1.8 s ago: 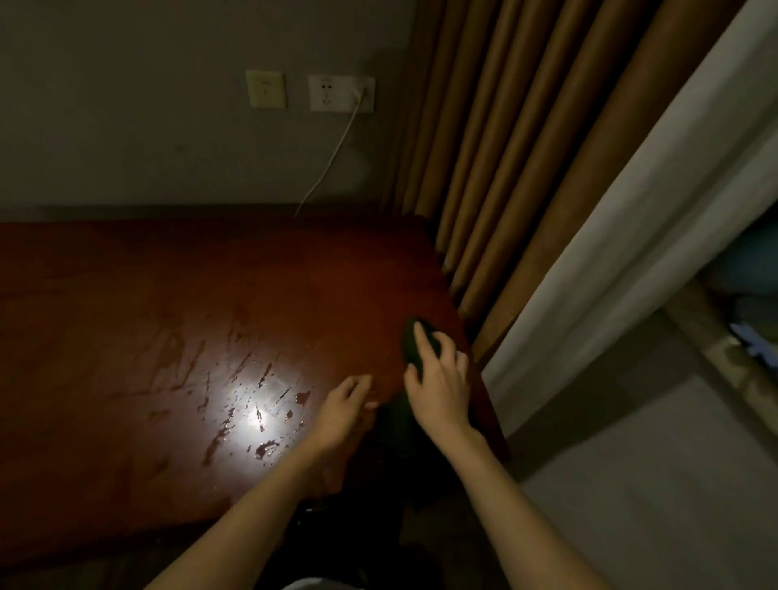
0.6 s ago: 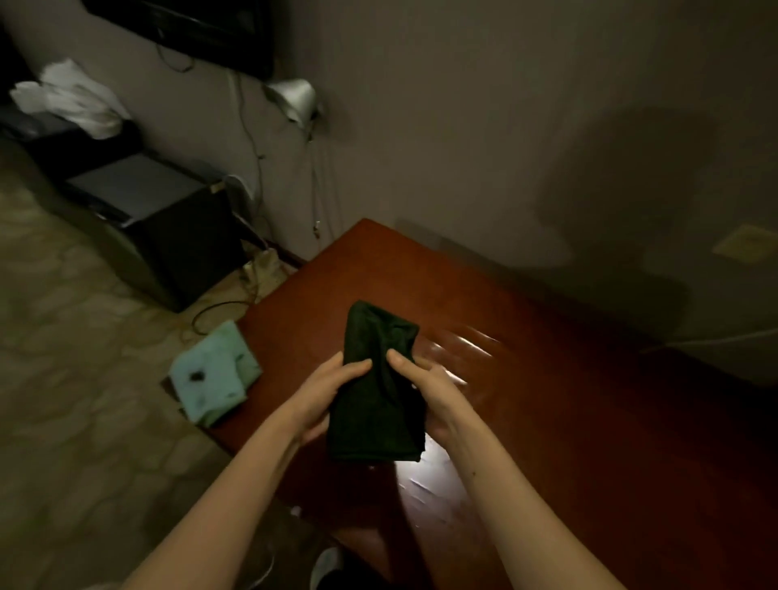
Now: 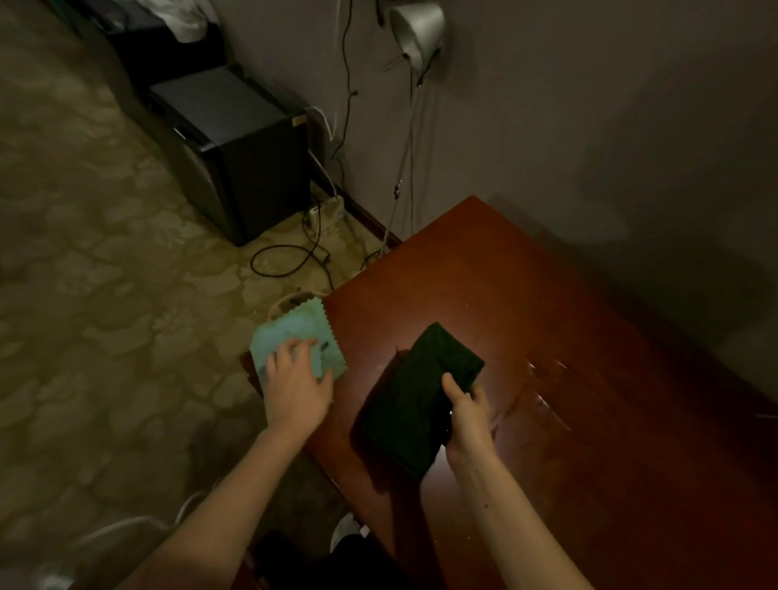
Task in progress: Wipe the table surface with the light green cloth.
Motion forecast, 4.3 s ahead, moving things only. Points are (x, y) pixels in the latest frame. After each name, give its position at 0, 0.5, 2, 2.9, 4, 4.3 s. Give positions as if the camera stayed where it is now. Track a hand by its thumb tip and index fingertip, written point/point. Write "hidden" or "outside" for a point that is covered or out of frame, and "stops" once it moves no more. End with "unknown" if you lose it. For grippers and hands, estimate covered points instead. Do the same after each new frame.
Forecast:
dark green cloth: (417, 399) (396, 385) (298, 342) stops
light green cloth with zigzag edges: (298, 346) (290, 339) (335, 304) (441, 401) (419, 399) (398, 462)
left hand: (329, 366)/(312, 339) (295, 372)/(304, 342) (316, 292)/(315, 275) (391, 388)/(392, 389) (293, 397)/(297, 364) (322, 404)/(297, 367)
right hand: (439, 374)/(442, 369) (411, 362)/(417, 358) (388, 305)/(366, 322) (402, 418)/(401, 390) (380, 404)/(380, 371) (355, 497)/(354, 450)

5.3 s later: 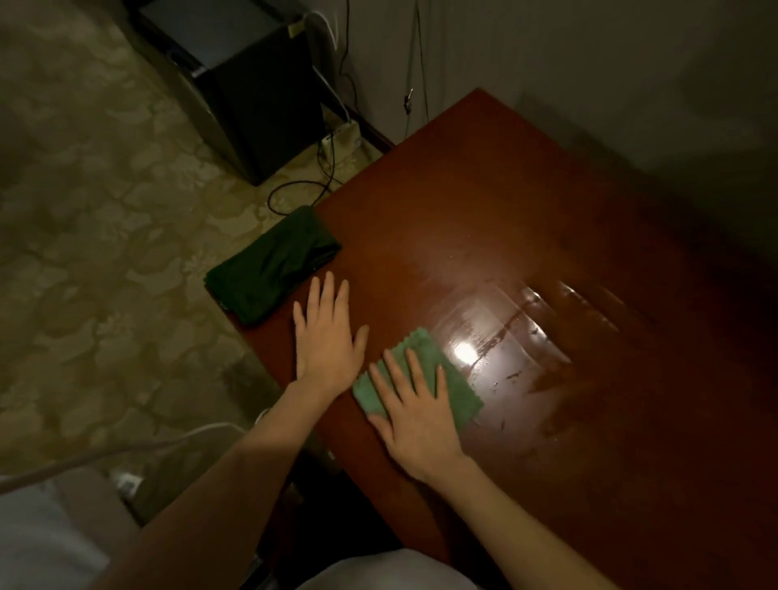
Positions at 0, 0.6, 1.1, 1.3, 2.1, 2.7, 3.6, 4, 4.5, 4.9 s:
light green cloth with zigzag edges: (418, 387) (437, 303) (371, 207) (388, 246) (447, 180) (478, 213) (437, 185) (426, 159) (444, 137) (525, 136)
left hand: (364, 319)/(340, 274) (331, 227)/(316, 208) (321, 219)/(313, 217) (319, 225)/(313, 218) (321, 228)/(316, 222) (374, 202)/(364, 181) (373, 162)/(367, 173) stops
right hand: (369, 410)/(375, 368) (389, 305)/(405, 281) (335, 220)/(336, 198) (349, 264)/(345, 235) (412, 168)/(427, 149) (446, 192)/(468, 174) (401, 189)/(403, 171) (389, 166)/(390, 147) (409, 132)/(420, 111) (497, 114)/(518, 99)

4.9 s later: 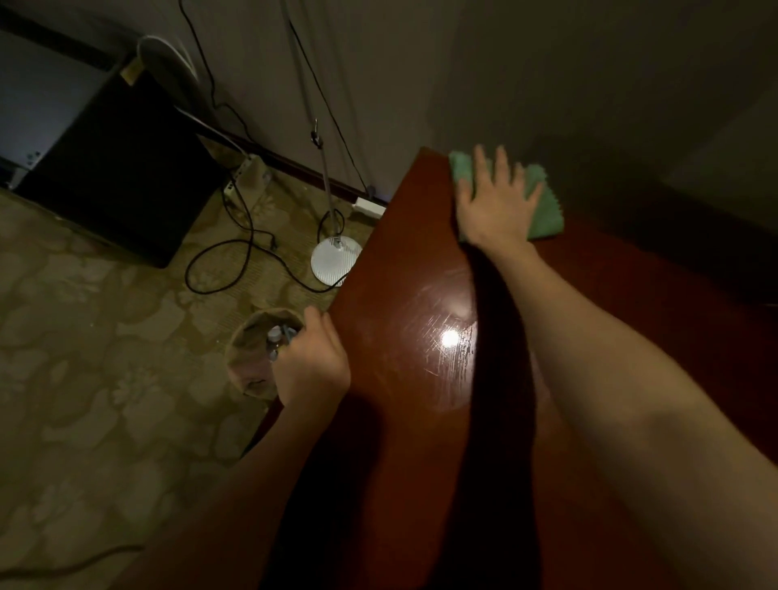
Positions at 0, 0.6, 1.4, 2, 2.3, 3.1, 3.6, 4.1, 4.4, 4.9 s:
light green cloth with zigzag edges: (506, 198) (574, 261) (462, 383) (501, 421) (489, 486) (518, 458) outside outside (631, 535) (592, 570)
left hand: (324, 313)/(322, 325) (322, 316)/(317, 324) (325, 315)/(318, 324) (329, 315)/(320, 312) (348, 348)/(332, 305) (380, 502)/(393, 452) outside/(431, 542) outside/(431, 531) stops
right hand: (462, 179)/(481, 147) (521, 244)/(543, 211) (406, 402)/(418, 347) (440, 417)/(452, 372) (432, 499)/(434, 444) (464, 462)/(467, 410) outside outside (574, 510)/(597, 463) (534, 556)/(546, 499)

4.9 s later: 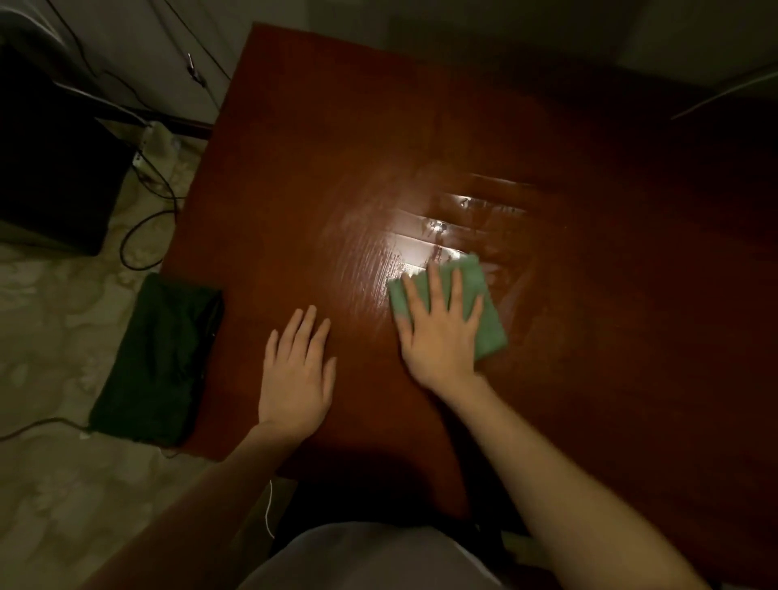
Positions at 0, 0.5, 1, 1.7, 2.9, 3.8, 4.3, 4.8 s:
light green cloth with zigzag edges: (446, 311) (432, 323) (444, 260) (440, 227) (509, 92) (440, 149) (453, 230) (471, 254)
left hand: (332, 354)/(322, 323) (349, 295)/(337, 277) (367, 200)/(355, 179) (370, 199)/(356, 186) (368, 197)/(355, 188) (369, 196)/(355, 187) (370, 196)/(355, 187) (369, 199)/(356, 181)
right hand: (399, 311)/(409, 277) (376, 333)/(382, 296) (396, 252)/(407, 220) (394, 217)/(405, 189) (464, 82)/(475, 51) (414, 161)/(410, 132) (421, 258)/(421, 218) (434, 269)/(446, 231)

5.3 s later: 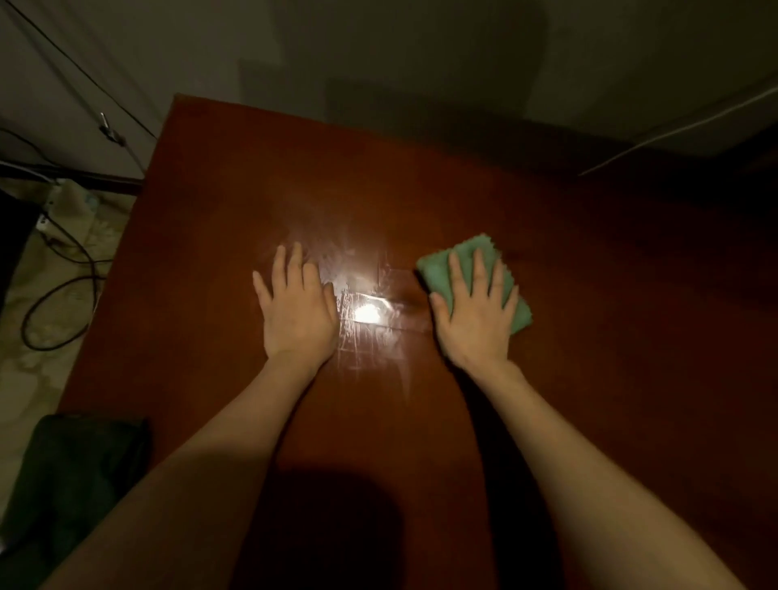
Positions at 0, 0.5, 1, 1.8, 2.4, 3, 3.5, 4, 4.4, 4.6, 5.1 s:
light green cloth with zigzag edges: (474, 290) (502, 368) (486, 562) (597, 424) (661, 546) (684, 563) outside (595, 579) (670, 427) (622, 534) (594, 354)
left hand: (326, 281)/(311, 259) (402, 368)/(404, 344) (433, 434)/(434, 397) (484, 421)/(475, 374) (534, 487)/(522, 433) (536, 512)/(518, 451) (537, 513)/(517, 450) (537, 509)/(518, 448) (527, 476)/(514, 428) (522, 406)/(509, 364) (518, 372)/(508, 332)
right hand: (434, 293)/(452, 259) (462, 359)/(486, 324) (438, 558)/(463, 502) (552, 429)/(555, 376) (618, 546)/(621, 483) (636, 549)/(654, 503) outside/(621, 518) outside/(545, 539) (622, 422)/(633, 379) (588, 571)/(561, 484) (551, 362)/(548, 320)

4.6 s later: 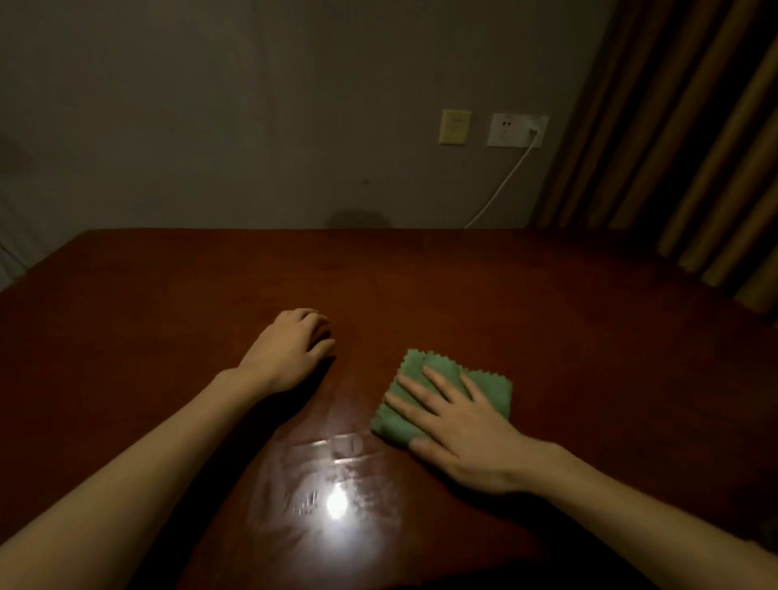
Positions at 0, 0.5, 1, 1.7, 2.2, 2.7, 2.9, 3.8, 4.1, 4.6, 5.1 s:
light green cloth with zigzag edges: (441, 401) (406, 302) (358, 281) (217, 411) (201, 474) (265, 531) (391, 379) (370, 323) (477, 279) (389, 268) (306, 253)
left hand: (337, 336)/(327, 316) (338, 321)/(328, 300) (221, 337)/(217, 345) (101, 378)/(141, 355) (161, 384)/(170, 355) (197, 409)/(192, 365) (196, 408)/(192, 366) (312, 315)/(304, 286) (324, 306)/(309, 276) (322, 297)/(293, 274) (320, 293)/(297, 270)
right hand: (410, 441)/(383, 387) (372, 315)/(366, 293) (327, 283)/(321, 264) (201, 441)/(156, 436) (170, 520)/(117, 495) (247, 589)/(192, 558) (353, 378)/(335, 354) (339, 324)/(337, 296) (445, 270)/(451, 256) (367, 264)/(362, 247) (282, 255)/(279, 241)

